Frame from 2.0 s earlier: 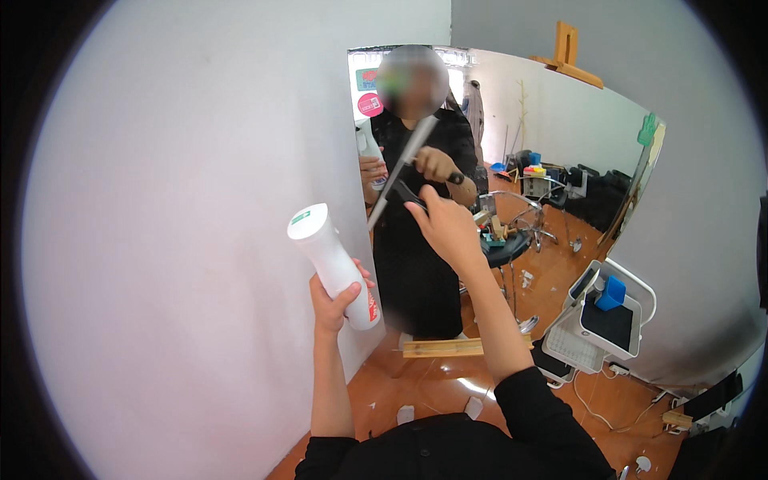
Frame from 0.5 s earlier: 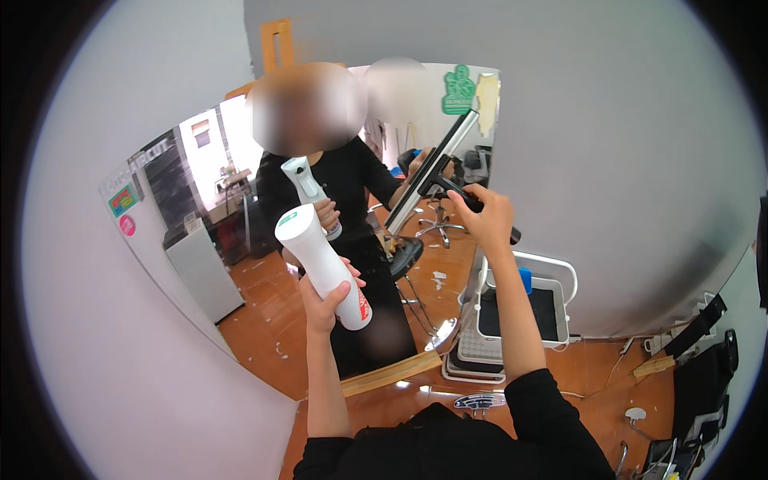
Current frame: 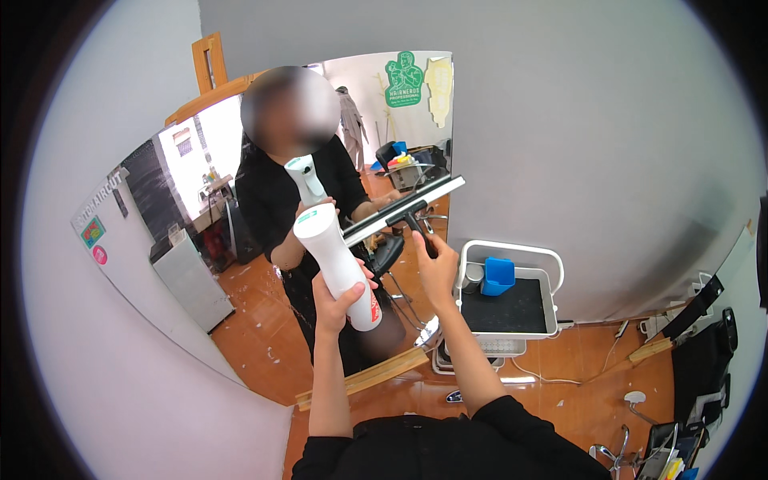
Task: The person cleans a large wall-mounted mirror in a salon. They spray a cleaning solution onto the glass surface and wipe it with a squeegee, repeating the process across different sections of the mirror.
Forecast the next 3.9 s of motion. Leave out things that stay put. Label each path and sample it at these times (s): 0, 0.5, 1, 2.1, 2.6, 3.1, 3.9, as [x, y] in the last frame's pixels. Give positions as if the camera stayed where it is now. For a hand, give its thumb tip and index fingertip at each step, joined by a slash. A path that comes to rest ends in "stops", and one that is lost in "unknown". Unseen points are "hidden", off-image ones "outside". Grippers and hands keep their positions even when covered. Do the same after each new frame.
white spray bottle: [337, 266] [387, 286] [385, 313] [396, 377] [434, 369] [420, 379] [335, 401]
black-handled squeegee: [414, 224] [434, 227] [365, 239] [325, 308] [315, 292] [295, 301] [205, 346]
left hand: [360, 285]/[360, 262] [407, 310]/[394, 284] [361, 301]/[376, 290] [328, 363]/[332, 361] [327, 343]/[332, 341] [312, 352]/[316, 352] [231, 387]/[237, 387]
right hand: [417, 234]/[422, 245] [416, 262]/[421, 234] [383, 314]/[365, 282] [403, 349]/[405, 337] [437, 353]/[446, 340] [412, 366]/[418, 349] [321, 395]/[325, 379]

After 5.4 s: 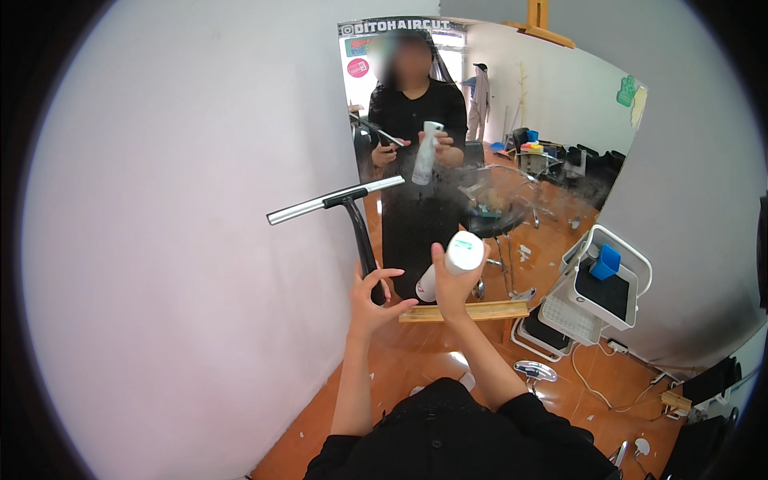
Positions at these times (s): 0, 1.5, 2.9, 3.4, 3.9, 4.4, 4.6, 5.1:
white spray bottle: [450, 265] [369, 239] [358, 256] [381, 237] [398, 232] [409, 241] [414, 246] [433, 235]
black-handled squeegee: [356, 221] [404, 114] [412, 211] [490, 113] [485, 136] [479, 199] [480, 208] [527, 192]
left hand: [415, 303]/[398, 274] [387, 259]/[375, 234] [375, 267]/[361, 254] [397, 252]/[384, 236] [414, 247]/[401, 231] [422, 256]/[411, 239] [427, 260]/[415, 242] [447, 249]/[436, 233]
right hand: [433, 248]/[460, 240] [409, 123]/[395, 143] [418, 222]/[411, 243] [495, 115]/[482, 147] [490, 138]/[480, 170] [483, 199]/[475, 227] [482, 209]/[476, 237] [531, 201]/[525, 210]

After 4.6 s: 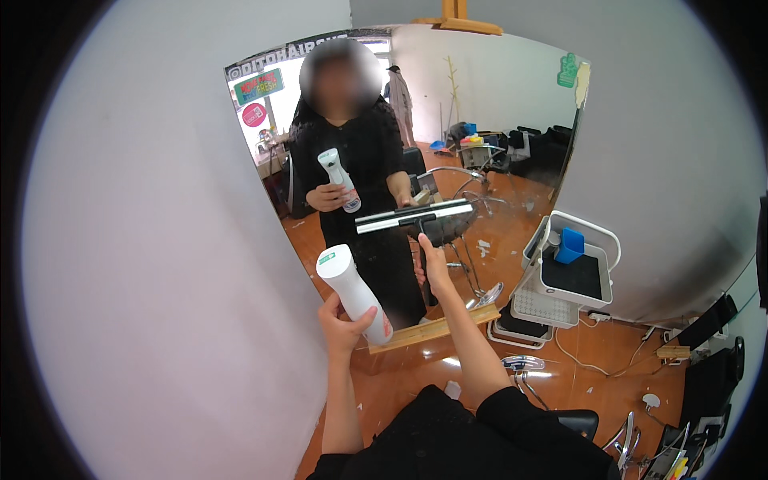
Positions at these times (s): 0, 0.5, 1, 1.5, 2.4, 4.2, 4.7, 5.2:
white spray bottle: [355, 295] [373, 280] [407, 242] [431, 246] [479, 222] [470, 211] [447, 221] [391, 249]
black-handled squeegee: [421, 233] [469, 206] [506, 127] [498, 198] [563, 134] [555, 188] [551, 155] [497, 137]
left hand: [372, 308]/[357, 290] [391, 293]/[377, 276] [425, 256]/[410, 239] [448, 259]/[434, 244] [494, 238]/[481, 222] [487, 225]/[472, 211] [466, 237]/[451, 220] [412, 265]/[396, 246]
right hand: [423, 234]/[423, 265] [475, 215]/[471, 226] [510, 137]/[501, 146] [501, 207]/[495, 218] [566, 142]/[556, 155] [561, 185]/[554, 182] [562, 153]/[549, 152] [500, 138]/[480, 142]

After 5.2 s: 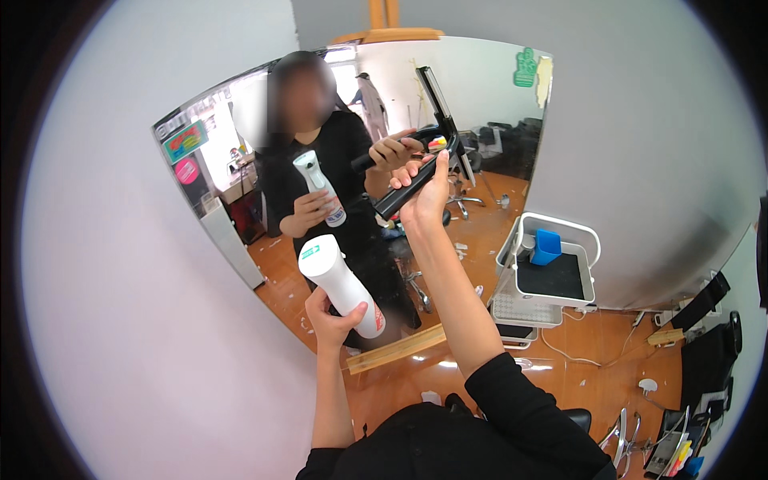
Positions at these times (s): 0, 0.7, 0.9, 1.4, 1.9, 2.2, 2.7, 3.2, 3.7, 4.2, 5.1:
white spray bottle: [341, 287] [270, 341] [257, 348] [246, 353] [260, 347] [284, 330] [332, 301] [390, 272] [442, 251] [440, 252] [376, 290]
black-handled squeegee: [446, 152] [322, 181] [298, 194] [282, 243] [305, 255] [319, 248] [371, 224] [472, 194] [527, 197] [517, 224] [488, 216]
left hand: [363, 302]/[347, 282] [291, 355]/[273, 335] [280, 361]/[262, 343] [268, 364]/[249, 349] [281, 357]/[264, 344] [307, 341]/[288, 325] [357, 314]/[336, 296] [415, 286]/[395, 267] [460, 268]/[444, 248] [458, 269]/[442, 250] [395, 308]/[379, 284]
right hand: [449, 153]/[427, 161] [317, 192]/[305, 207] [292, 208]/[284, 223] [282, 263]/[287, 269] [313, 272]/[325, 266] [334, 260]/[346, 250] [392, 237]/[403, 226] [484, 207]/[489, 203] [527, 206]/[522, 218] [521, 230]/[508, 240] [492, 216]/[477, 226]

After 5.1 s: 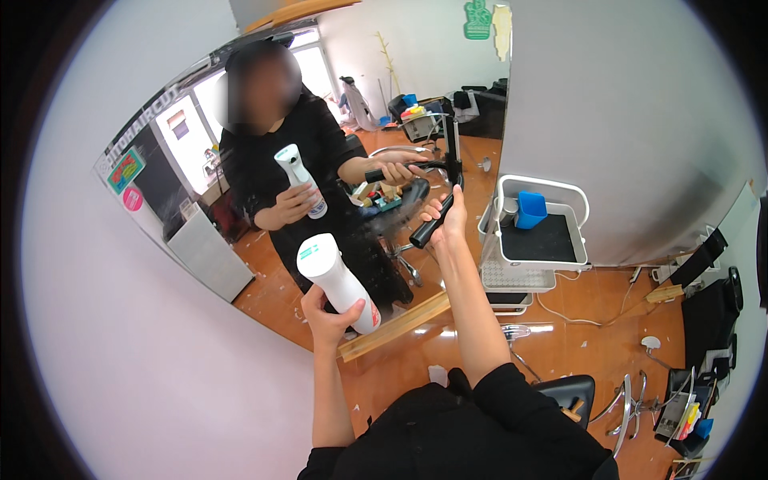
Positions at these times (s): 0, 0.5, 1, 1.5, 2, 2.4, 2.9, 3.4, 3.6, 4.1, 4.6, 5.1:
white spray bottle: [338, 283] [294, 326] [261, 360] [253, 374] [252, 373] [264, 361] [308, 327] [352, 301] [370, 295] [383, 295] [381, 299] [344, 322]
black-handled squeegee: [456, 186] [398, 211] [290, 262] [288, 295] [244, 314] [253, 295] [338, 244] [443, 204] [458, 202] [470, 229] [489, 210] [436, 229]
left hand: [360, 300]/[342, 276] [316, 342]/[298, 321] [282, 374]/[264, 355] [272, 385]/[255, 369] [271, 382]/[255, 368] [284, 369]/[267, 355] [329, 336]/[310, 321] [375, 312]/[356, 296] [390, 307]/[371, 290] [403, 307]/[385, 291] [400, 312]/[383, 294] [363, 333]/[346, 316]
right hand: [461, 185]/[445, 198] [399, 211]/[382, 226] [285, 271]/[281, 290] [286, 308]/[297, 313] [257, 323]/[266, 313] [266, 302]/[280, 289] [352, 255]/[366, 242] [454, 216]/[463, 211] [467, 214]/[473, 211] [480, 234]/[473, 245] [497, 210]/[481, 216] [443, 234]/[425, 242]

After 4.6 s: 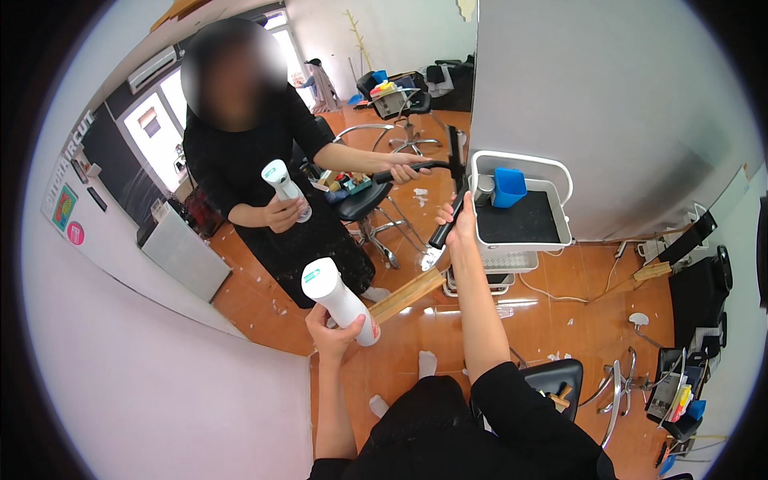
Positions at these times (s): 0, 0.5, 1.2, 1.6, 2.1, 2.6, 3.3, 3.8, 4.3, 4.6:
white spray bottle: [340, 301] [303, 328] [237, 384] [230, 401] [227, 401] [228, 410] [282, 418] [391, 362] [466, 322] [476, 319]
black-handled squeegee: [461, 192] [398, 217] [274, 288] [249, 305] [264, 333] [189, 362] [246, 328] [275, 327] [300, 319] [335, 322]
left hand: [360, 315]/[342, 296] [323, 340]/[305, 321] [256, 392]/[239, 380] [247, 408]/[232, 398] [245, 410]/[232, 399] [251, 419]/[233, 400] [272, 385]/[292, 363] [320, 359]/[318, 342] [343, 356]/[337, 340] [367, 360]/[362, 346]
right hand: [470, 191]/[452, 199] [407, 223]/[387, 233] [284, 292]/[271, 305] [254, 317]/[252, 328] [269, 343]/[276, 346] [218, 433]/[205, 385] [267, 420]/[252, 392] [373, 361]/[381, 336] [465, 299]/[467, 289] [475, 301]/[486, 290]

